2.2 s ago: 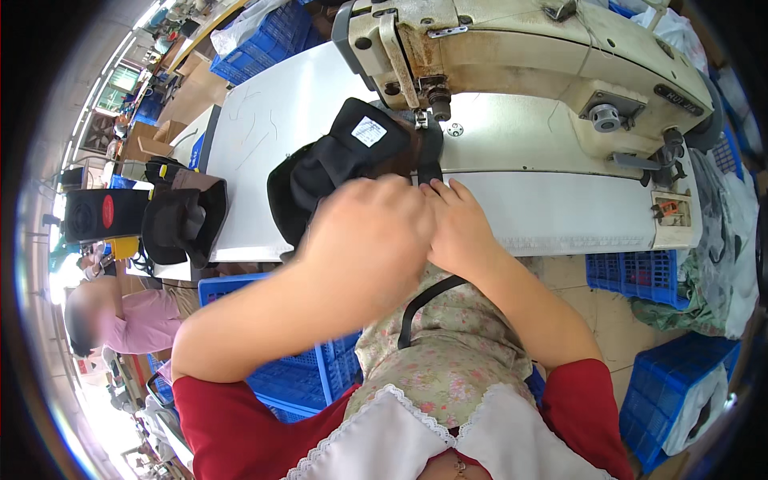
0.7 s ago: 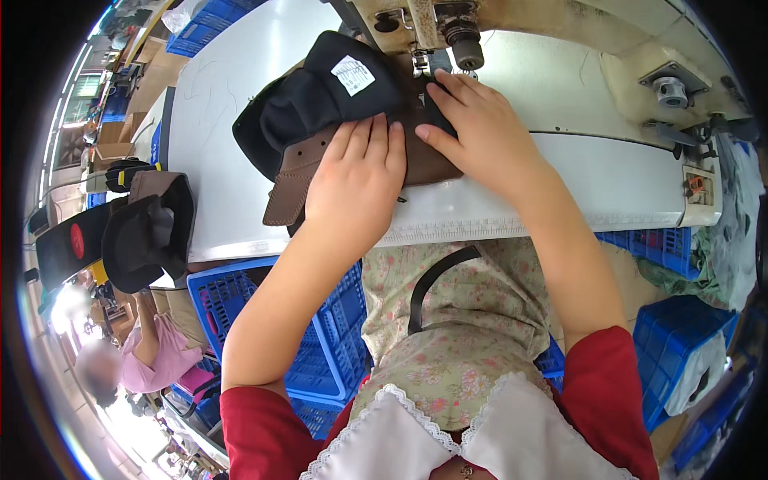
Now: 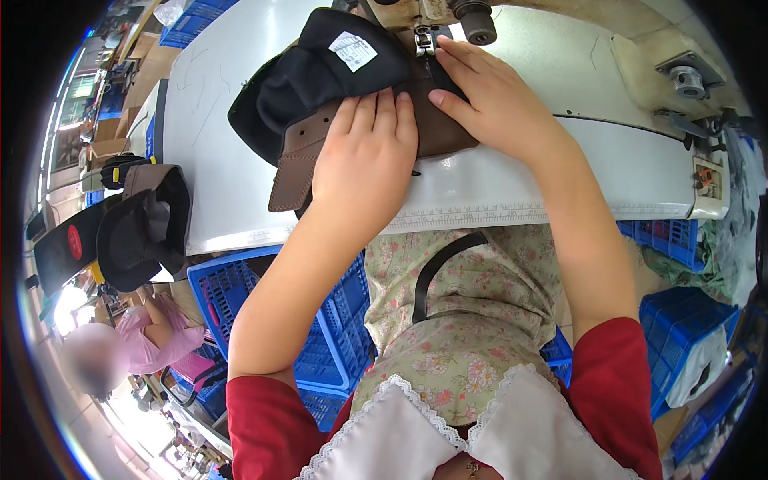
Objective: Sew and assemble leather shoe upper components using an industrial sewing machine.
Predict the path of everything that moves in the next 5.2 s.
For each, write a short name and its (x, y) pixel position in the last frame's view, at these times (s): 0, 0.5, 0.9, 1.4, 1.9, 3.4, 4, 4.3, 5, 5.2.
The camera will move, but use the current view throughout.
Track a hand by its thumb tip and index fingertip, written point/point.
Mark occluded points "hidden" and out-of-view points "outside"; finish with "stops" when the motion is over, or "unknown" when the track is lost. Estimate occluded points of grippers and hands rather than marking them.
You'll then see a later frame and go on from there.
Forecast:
brown leather shoe upper with black lining: (354, 108) (354, 108) (354, 105) (357, 106) (359, 106) (367, 130) (366, 130) (370, 129) (376, 133) (377, 129)
left hand: (384, 151)/(399, 94) (388, 151)/(402, 97) (395, 147)/(406, 99) (404, 149)/(411, 99) (410, 150)/(413, 101) (390, 59)/(400, 35) (405, 62)/(405, 43) (399, 69)/(399, 53) (383, 57)/(374, 33) (382, 47)/(370, 22)
right hand: (436, 92)/(444, 50) (442, 99)/(454, 66) (448, 93)/(457, 66) (452, 87)/(457, 63) (453, 87)/(458, 63) (434, 115)/(438, 92) (440, 111)/(442, 90) (445, 109)/(444, 87) (456, 97)/(451, 82) (455, 91)/(448, 75)

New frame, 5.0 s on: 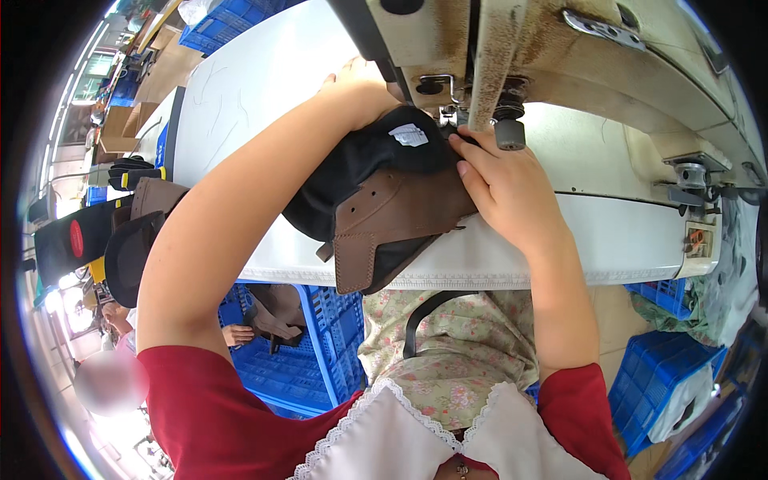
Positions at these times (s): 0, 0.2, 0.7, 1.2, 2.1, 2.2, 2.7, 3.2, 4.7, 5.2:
brown leather shoe upper with black lining: (386, 186) (387, 181) (379, 167) (374, 157) (369, 154) (369, 154) (369, 153) (370, 154) (362, 126) (363, 121)
left hand: (399, 105)/(392, 77) (399, 93)/(389, 63) (304, 100)/(290, 101) (432, 186)/(443, 140) (408, 209)/(443, 157) (408, 207)/(443, 156) (409, 208)/(441, 158) (411, 208)/(444, 158) (421, 175)/(436, 143) (417, 171)/(435, 139)
right hand: (467, 167)/(464, 150) (467, 161)/(462, 143) (472, 156)/(466, 143) (479, 145)/(465, 133) (487, 152)/(465, 139) (489, 154)/(465, 141) (492, 161)/(467, 149) (497, 158)/(466, 145) (489, 139)/(468, 127) (492, 135)/(467, 122)

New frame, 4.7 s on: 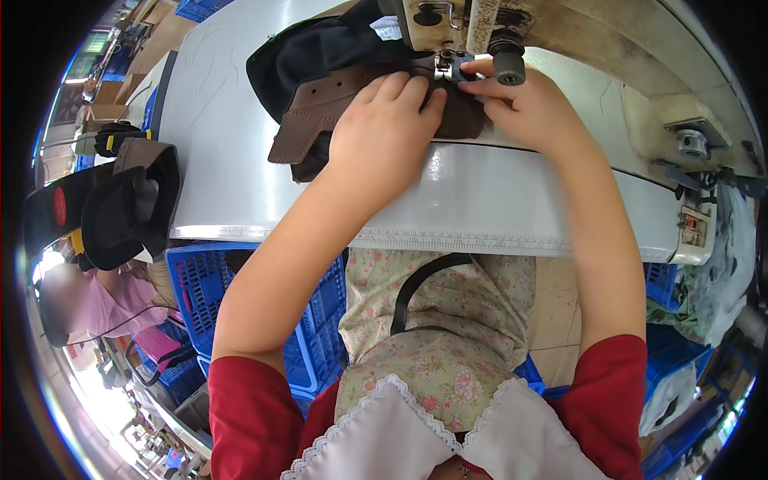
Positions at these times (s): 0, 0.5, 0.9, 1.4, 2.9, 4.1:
brown leather shoe upper with black lining: (358, 78) (359, 73) (356, 56) (358, 52) (366, 45) (383, 33)
left hand: (416, 129)/(433, 98) (412, 124)/(432, 94) (395, 111)/(428, 85) (402, 120)/(439, 91) (430, 116)/(436, 96) (416, 100)/(429, 80)
right hand: (488, 100)/(467, 87) (491, 96)/(466, 81) (494, 93)/(468, 79) (503, 91)/(466, 79) (497, 92)/(459, 82) (493, 91)/(458, 74)

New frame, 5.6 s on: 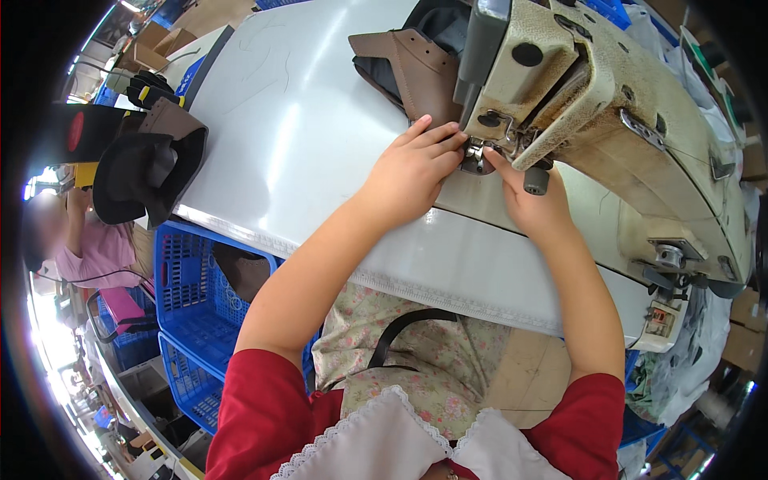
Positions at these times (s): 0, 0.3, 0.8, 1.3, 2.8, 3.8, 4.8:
brown leather shoe upper with black lining: (426, 70) (427, 69) (420, 71) (410, 70) (364, 106) (325, 119) (303, 99)
orange-handled thread snips: (658, 320) (658, 320) (658, 320) (658, 320) (550, 337) (495, 229) (457, 189)
right hand: (497, 168)/(493, 157) (499, 171)/(489, 153) (510, 180)/(495, 161) (736, 303)/(735, 293) (564, 313)/(557, 288) (472, 214)/(493, 179) (468, 207)/(471, 175)

